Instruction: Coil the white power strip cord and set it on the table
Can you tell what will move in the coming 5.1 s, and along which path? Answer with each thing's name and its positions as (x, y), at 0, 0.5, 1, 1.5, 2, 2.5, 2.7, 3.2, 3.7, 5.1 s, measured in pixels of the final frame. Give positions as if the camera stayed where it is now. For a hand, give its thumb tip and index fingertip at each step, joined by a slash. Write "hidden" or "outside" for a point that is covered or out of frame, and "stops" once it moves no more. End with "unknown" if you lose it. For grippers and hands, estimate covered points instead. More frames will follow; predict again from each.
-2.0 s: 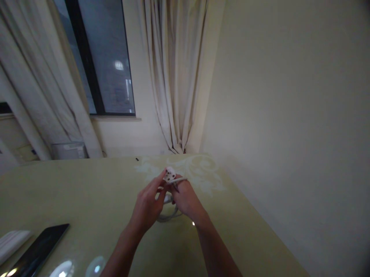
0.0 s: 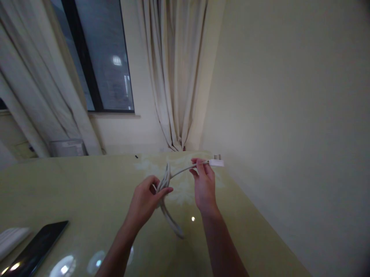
white power strip with cord: (166, 189) (175, 200) (177, 195) (160, 200) (153, 194) (160, 205) (161, 208) (159, 200) (169, 206) (173, 182)
left hand: (172, 187)/(159, 191) (178, 192)/(168, 196) (178, 189)/(178, 186) (156, 174)/(158, 177) (151, 175)/(153, 168) (164, 180)/(168, 173) (166, 181)/(168, 171) (156, 174)/(157, 180) (132, 186)/(131, 189) (159, 175)/(159, 178)
right hand: (200, 159)/(196, 161) (189, 161)/(185, 166) (179, 166)/(174, 172) (182, 163)/(178, 162) (162, 180)/(165, 172) (159, 184)/(158, 180) (157, 184)/(156, 177) (168, 173)/(167, 168) (182, 166)/(177, 171) (200, 170)/(193, 187)

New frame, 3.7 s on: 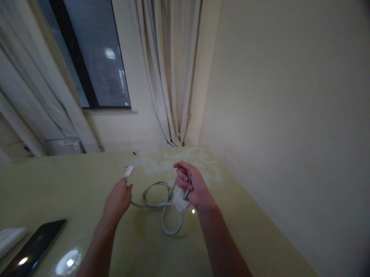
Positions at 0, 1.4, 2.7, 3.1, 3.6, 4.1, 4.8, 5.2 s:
white power strip with cord: (168, 202) (171, 178) (147, 181) (159, 204) (161, 209) (156, 214) (156, 211) (164, 201)
left hand: (130, 183)/(130, 185) (156, 171)/(157, 174) (120, 188)/(118, 188) (134, 197)/(140, 194) (140, 178)/(148, 171) (144, 169)/(150, 177) (149, 171)/(155, 178) (150, 167)/(157, 174)
right hand: (180, 162)/(175, 167) (198, 166)/(191, 183) (183, 171)/(186, 166) (167, 176)/(159, 164) (167, 169)/(163, 165) (166, 173)/(163, 170) (168, 168)/(170, 171) (197, 155)/(203, 160)

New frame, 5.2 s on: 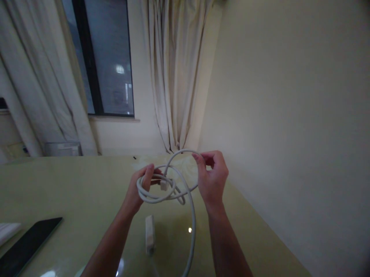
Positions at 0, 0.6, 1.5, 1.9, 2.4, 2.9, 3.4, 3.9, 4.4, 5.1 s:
white power strip with cord: (165, 196) (162, 202) (152, 212) (149, 213) (162, 216) (178, 222) (185, 222) (173, 231) (166, 219) (153, 203)
left hand: (154, 164)/(159, 174) (148, 161)/(158, 168) (153, 166)/(147, 166) (147, 164)/(145, 168) (156, 188)/(152, 188) (169, 189)/(173, 183) (181, 231)/(179, 222) (163, 218)/(165, 222) (171, 233)/(168, 209) (156, 205)/(154, 209)
right hand: (197, 153)/(202, 158) (191, 156)/(192, 155) (167, 170)/(170, 171) (187, 156)/(186, 165) (233, 149)/(223, 159) (240, 153)/(228, 162) (243, 153)/(233, 163) (228, 179)/(222, 195) (215, 189)/(211, 203) (181, 206)/(177, 206)

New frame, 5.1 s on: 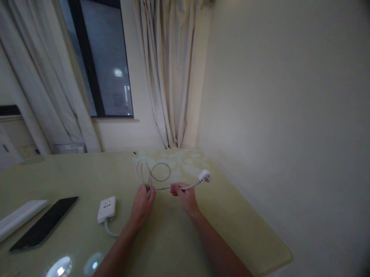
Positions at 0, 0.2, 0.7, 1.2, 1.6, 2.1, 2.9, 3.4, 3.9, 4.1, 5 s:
white power strip with cord: (150, 185) (148, 185) (155, 192) (143, 188) (143, 192) (141, 193) (162, 182) (160, 183) (160, 184) (159, 184) (159, 190)
left hand: (153, 187)/(152, 191) (157, 190)/(159, 192) (166, 193)/(167, 191) (155, 184)/(154, 183) (161, 189)/(162, 186) (163, 187)/(165, 186) (169, 183)/(172, 184) (163, 188)/(166, 185) (165, 192)/(169, 181) (165, 194)/(170, 180) (157, 186)/(154, 176)
right hand: (172, 184)/(170, 187) (162, 189)/(160, 189) (168, 185)/(171, 188) (168, 186)/(177, 179) (164, 185)/(165, 187) (164, 187)/(168, 186) (175, 181)/(177, 180) (167, 185)/(169, 182) (170, 186)/(170, 182) (171, 185)/(170, 182) (170, 181)/(171, 182)

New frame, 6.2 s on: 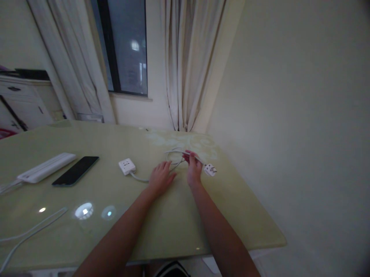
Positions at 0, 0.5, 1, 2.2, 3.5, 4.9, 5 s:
white power strip with cord: (172, 164) (169, 162) (169, 161) (164, 162) (164, 167) (161, 160) (160, 161)
left hand: (174, 171)/(174, 162) (165, 165)/(169, 161) (161, 155)/(156, 159) (159, 166)/(157, 164) unknown
right hand: (191, 152)/(186, 153) (220, 150)/(213, 163) (208, 152)/(205, 163) (205, 156)/(201, 153) (188, 157)/(186, 164) (175, 165)/(172, 165) (178, 164)/(175, 164)

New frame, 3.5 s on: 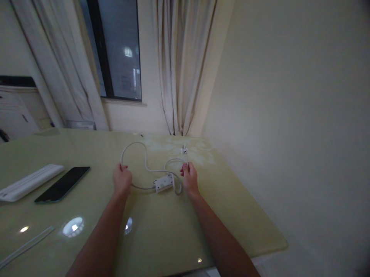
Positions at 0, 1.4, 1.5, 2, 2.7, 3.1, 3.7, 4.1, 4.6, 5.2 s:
white power strip with cord: (160, 174) (156, 167) (155, 168) (160, 179) (161, 178) (161, 182) (161, 183) (160, 184) (160, 178) (160, 181)
right hand: (185, 162)/(183, 169) (171, 171)/(168, 171) (174, 170)/(171, 170) (197, 162)/(197, 165) (199, 159)/(194, 159) (182, 177)/(174, 170) (184, 171)/(180, 168) (183, 171)/(179, 170) (189, 164)/(189, 167) (176, 176)/(173, 177)

